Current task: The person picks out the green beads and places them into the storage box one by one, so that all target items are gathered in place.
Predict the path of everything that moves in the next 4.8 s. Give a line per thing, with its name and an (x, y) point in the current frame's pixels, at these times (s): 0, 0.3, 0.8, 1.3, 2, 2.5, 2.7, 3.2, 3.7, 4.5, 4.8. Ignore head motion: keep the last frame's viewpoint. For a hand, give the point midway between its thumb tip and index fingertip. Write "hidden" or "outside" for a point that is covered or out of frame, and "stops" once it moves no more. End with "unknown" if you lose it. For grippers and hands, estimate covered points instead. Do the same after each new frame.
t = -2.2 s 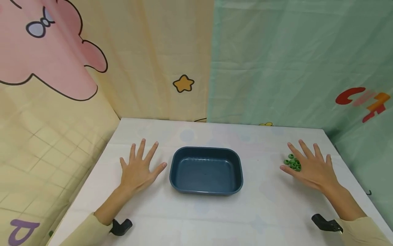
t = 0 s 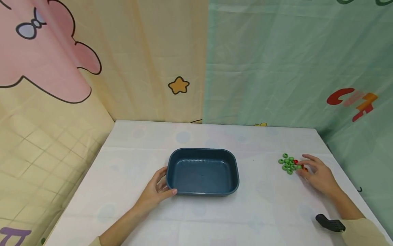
green bead: (299, 167) (296, 164) (281, 160) (266, 155) (236, 148) (220, 148) (213, 148) (197, 151) (185, 155) (176, 166) (176, 166)
right hand: (298, 168) (295, 165) (281, 161) (265, 156) (233, 151) (217, 150) (210, 150) (194, 153) (181, 157) (194, 151) (208, 149)

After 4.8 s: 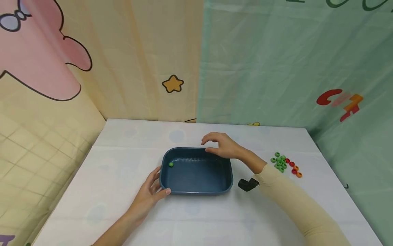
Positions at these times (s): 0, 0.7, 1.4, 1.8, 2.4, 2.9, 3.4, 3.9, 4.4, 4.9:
green bead: (284, 166) (284, 166) (284, 166) (284, 166) (285, 165) (286, 163) (277, 156) (258, 149) (239, 147) (221, 146)
right hand: (202, 148) (242, 147) (277, 154) (287, 160) (285, 166) (285, 165) (276, 157) (255, 151) (237, 149) (219, 150)

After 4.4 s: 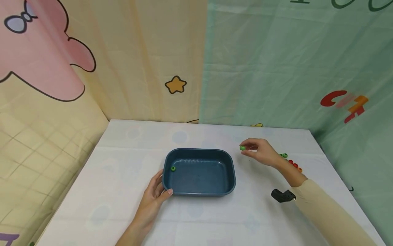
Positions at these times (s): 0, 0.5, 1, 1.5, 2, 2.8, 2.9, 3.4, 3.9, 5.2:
green bead: (243, 148) (224, 148) (201, 151) (186, 152) (177, 173) stops
right hand: (240, 150) (222, 151) (199, 154) (183, 156) (181, 155) (202, 153) (204, 153) (220, 152) (236, 151) (279, 163)

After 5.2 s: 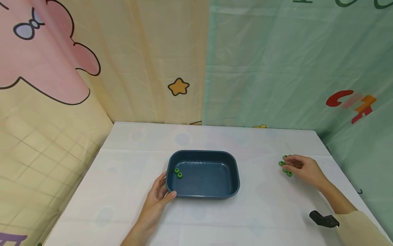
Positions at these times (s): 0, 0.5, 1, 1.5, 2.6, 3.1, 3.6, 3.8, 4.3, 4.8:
green bead: (289, 174) (289, 174) (289, 173) (288, 168) (264, 158) (251, 154) (235, 151) (226, 149) (208, 149) (193, 154)
right hand: (284, 165) (292, 172) (289, 175) (289, 171) (263, 159) (249, 156) (233, 153) (225, 152) (206, 151) (191, 156)

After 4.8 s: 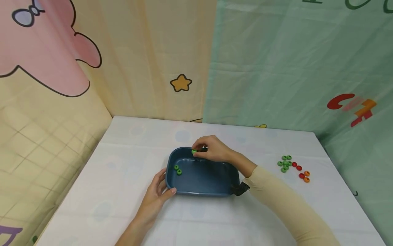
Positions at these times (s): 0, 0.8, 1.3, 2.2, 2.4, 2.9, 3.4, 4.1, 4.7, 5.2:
green bead: (194, 152) (186, 161) stops
right hand: (191, 153) (192, 152) (204, 150) (228, 151) (234, 151) (247, 151) (263, 153) (285, 157) (293, 162) (290, 164)

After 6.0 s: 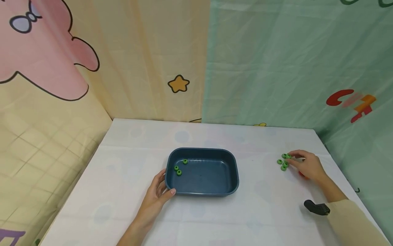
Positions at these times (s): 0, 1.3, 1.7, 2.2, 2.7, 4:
green bead: (287, 160) (259, 151) (250, 150) (240, 149) (229, 146) (189, 149)
right hand: (287, 158) (258, 153) (249, 152) (239, 151) (227, 150) (187, 153)

